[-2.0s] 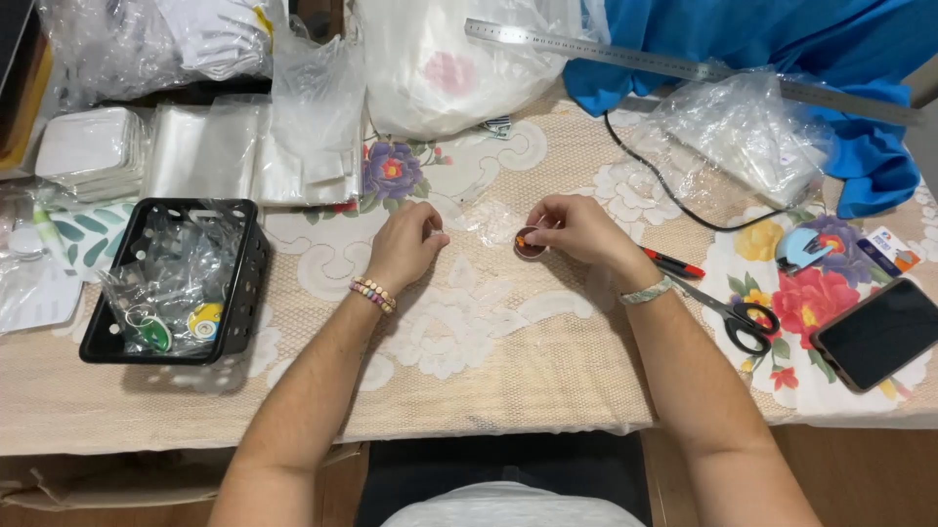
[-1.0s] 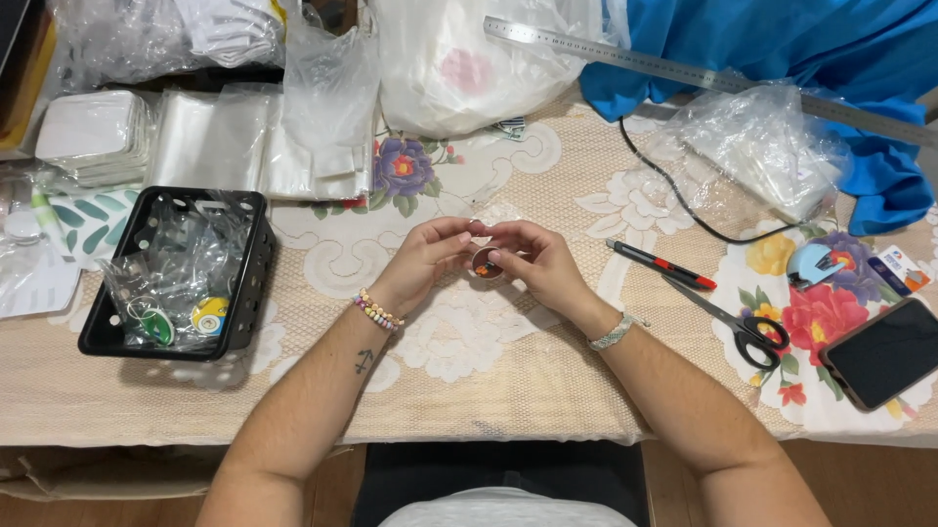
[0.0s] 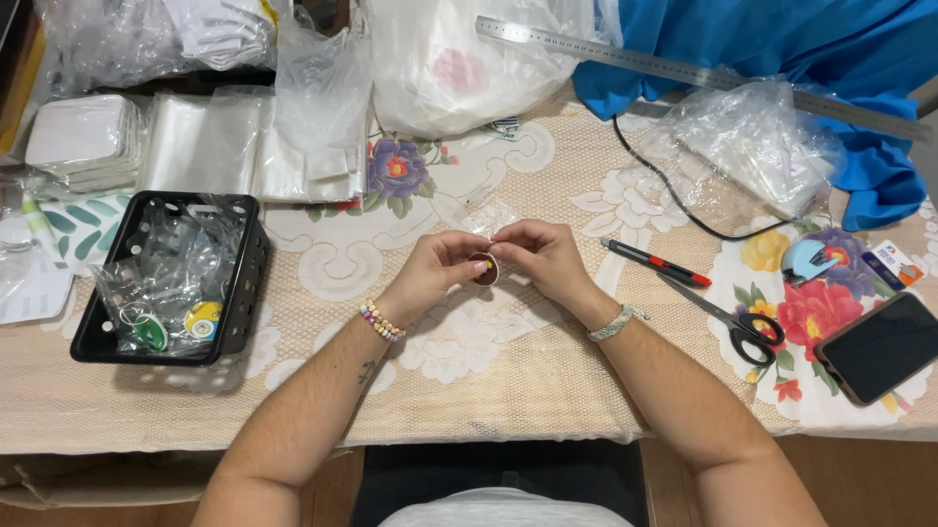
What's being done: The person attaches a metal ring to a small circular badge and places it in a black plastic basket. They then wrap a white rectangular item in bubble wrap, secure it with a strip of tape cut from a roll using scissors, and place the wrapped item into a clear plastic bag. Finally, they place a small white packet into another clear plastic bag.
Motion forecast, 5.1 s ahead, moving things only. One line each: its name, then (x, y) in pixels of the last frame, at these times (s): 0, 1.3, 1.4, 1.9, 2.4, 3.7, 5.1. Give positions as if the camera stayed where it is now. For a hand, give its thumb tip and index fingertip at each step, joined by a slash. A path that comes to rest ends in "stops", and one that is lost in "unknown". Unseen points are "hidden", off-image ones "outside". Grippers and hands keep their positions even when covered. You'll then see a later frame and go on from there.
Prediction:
round dark red badge: (484, 269) (521, 230) (526, 238) (515, 232) (507, 244) (551, 222) (521, 219)
metal key ring: (490, 246) (556, 238) (566, 239) (549, 235) (544, 244) (566, 207) (554, 197)
left hand: (494, 269)/(500, 246) (530, 243)/(538, 229) (530, 253)/(539, 230) (530, 245)/(531, 229) (528, 259)/(516, 243) (547, 223)/(545, 227) (545, 222)/(541, 212)
right hand: (490, 249)/(489, 237) (561, 228)/(559, 211) (573, 221)/(571, 209) (556, 214)/(547, 201) (550, 222)/(547, 219) (570, 185)/(578, 194) (569, 163)/(570, 188)

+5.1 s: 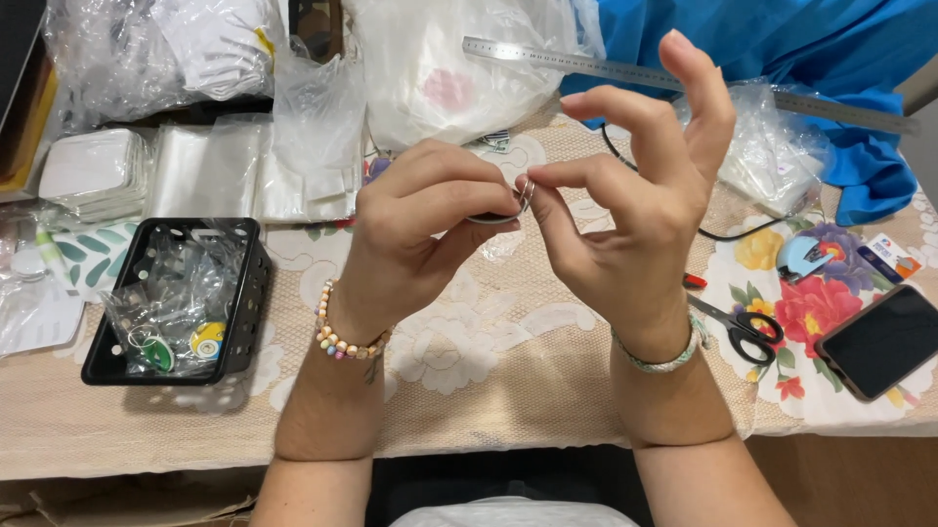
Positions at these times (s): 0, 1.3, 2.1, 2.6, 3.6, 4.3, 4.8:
round dark red badge: (494, 215) (553, 226) (549, 198) (531, 205) (584, 233) (568, 231) (535, 210)
metal key ring: (525, 193) (605, 201) (560, 166) (542, 175) (594, 196) (614, 220) (540, 196)
small clear plastic pouch: hidden (487, 236) (452, 155) (457, 143) (489, 191) (516, 241) (507, 242)
left hand: (516, 217)/(513, 208) (492, 225)/(459, 210) (452, 123)/(452, 121) (406, 115)/(432, 96) (477, 159)/(485, 151) (518, 223)/(509, 213) (513, 223)/(522, 201)
right hand: (536, 160)/(539, 184) (597, 177)/(615, 178) (546, 148)/(559, 148) (529, 161)/(539, 151) (594, 202)/(620, 220) (597, 219)/(646, 241) (530, 209)/(567, 212)

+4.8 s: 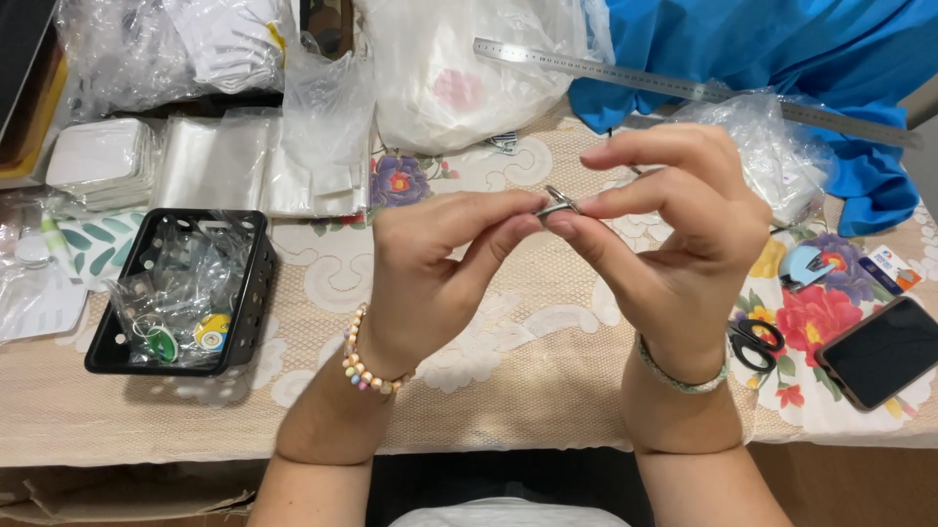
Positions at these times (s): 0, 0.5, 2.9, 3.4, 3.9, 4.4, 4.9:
round dark red badge: (554, 211) (534, 202) hidden (173, 337) stops
metal key ring: (560, 196) (552, 176) hidden hidden hidden hidden hidden
small clear plastic pouch: (525, 242) (520, 221) hidden (177, 326) stops
large crinkled clear plastic bag: (755, 139) (755, 139) (755, 139) (766, 143) (881, 114) (815, 148) (721, 160)
left hand: (532, 223)/(541, 201) (517, 171)/(540, 161) (187, 302)/(173, 284) (404, 272)/(404, 254) (562, 275)/(578, 218) (618, 286)/(610, 168) (519, 279)/(529, 249)
right hand: (550, 209)/(586, 214) (554, 186)/(545, 185) (732, 146)/(815, 104) (819, 86)/(814, 83) (812, 74)/(806, 70) (763, 79)/(753, 78) (718, 60)/(696, 81)

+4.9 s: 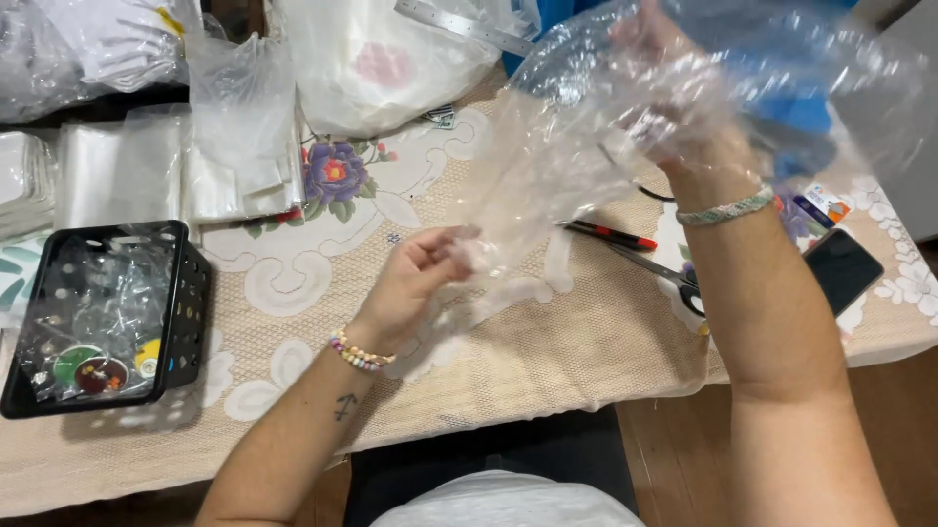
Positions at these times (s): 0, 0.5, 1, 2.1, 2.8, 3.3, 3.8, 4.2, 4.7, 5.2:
large crinkled clear plastic bag: (630, 132) (478, 224) (481, 229) (462, 235) (450, 213) (423, 220) (376, 190) (407, 209) (439, 224) (447, 278)
left hand: (465, 267)/(474, 233) (295, 198)/(286, 185) (364, 235)/(335, 230) (297, 267)/(296, 241) (281, 245)/(289, 232) (336, 240)/(303, 169) (287, 145)/(273, 121) (309, 176)/(294, 150) (336, 297)/(323, 256) (425, 356)/(416, 293)
right hand: (639, 15)/(621, 39) (602, 123)/(585, 153) (676, 171)/(561, 201) (679, 227)/(638, 212) (599, 129)/(592, 115) (408, 82)/(402, 34) outside/(484, 45) outside/(526, 4) (558, 49)/(538, 66) (472, 126)/(476, 125)

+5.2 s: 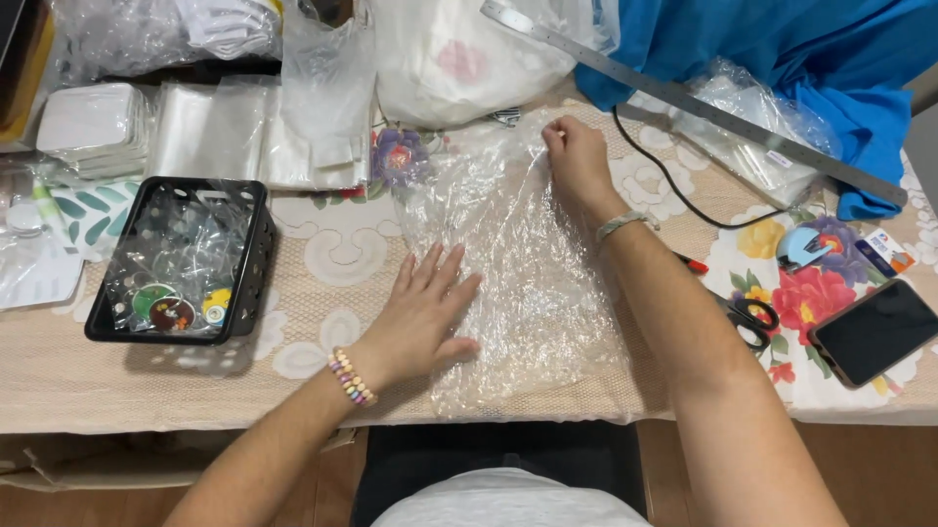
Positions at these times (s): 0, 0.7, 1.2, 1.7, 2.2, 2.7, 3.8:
large crinkled clear plastic bag: (513, 271) (474, 256) stops
translucent white plastic bag: (327, 76) (327, 76) (346, 32) (643, 68) stops
wide pack of clear sleeves: (317, 152) (317, 152) (317, 152) (317, 152) (316, 117) (308, 120) (357, 98)
small white packets: (334, 149) (334, 149) (334, 149) (334, 149) (334, 149) (329, 124) (398, 122)
left hand: (477, 344)/(474, 283) (393, 239)/(395, 230) (391, 240)/(393, 235) (377, 206)/(360, 181) (360, 162)/(305, 141) (368, 164)/(306, 137) (374, 153)/(372, 134)
right hand: (544, 131)/(547, 131) (317, 116)/(375, 105) (370, 15)/(371, 25) (672, 52)/(689, 41) (342, 141)/(377, 134) (314, 101)/(356, 107) (400, 82)/(413, 73)

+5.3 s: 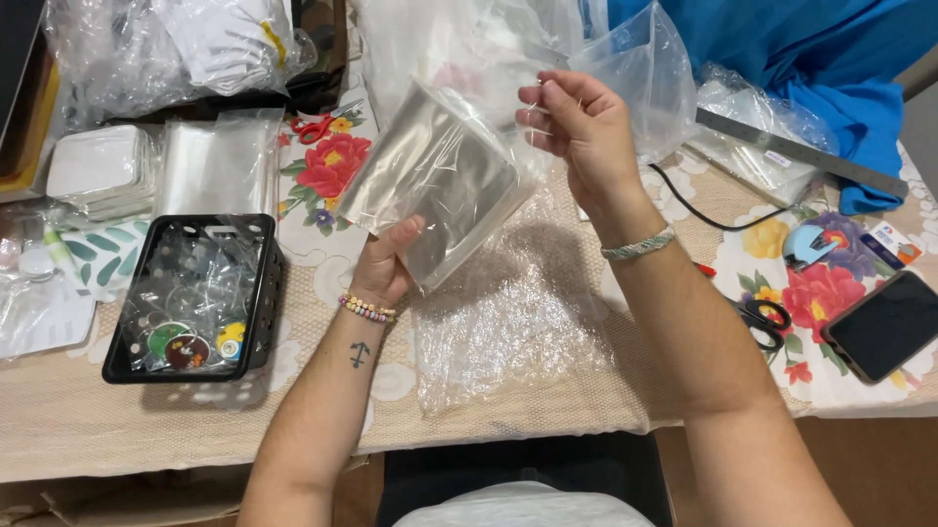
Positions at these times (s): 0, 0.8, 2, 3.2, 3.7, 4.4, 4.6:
wide pack of clear sleeves: (437, 183) (434, 182) (416, 197) (353, 265) (404, 189) (499, 258) (494, 260)
narrow pack of clear sleeves: hidden hidden (469, 164) (495, 237) (508, 220) stops
left hand: (420, 222)/(431, 195) (412, 222)/(419, 207) (405, 233)/(407, 184) (326, 295)/(335, 277) (372, 225)/(392, 206) (459, 274)/(445, 212) (479, 270)/(455, 204)
right hand: (541, 88)/(538, 79) (520, 102)/(522, 87) (531, 151)/(501, 133) (562, 165)/(540, 167) (497, 213)/(500, 179) (511, 283)/(504, 270) (506, 283)/(502, 275)

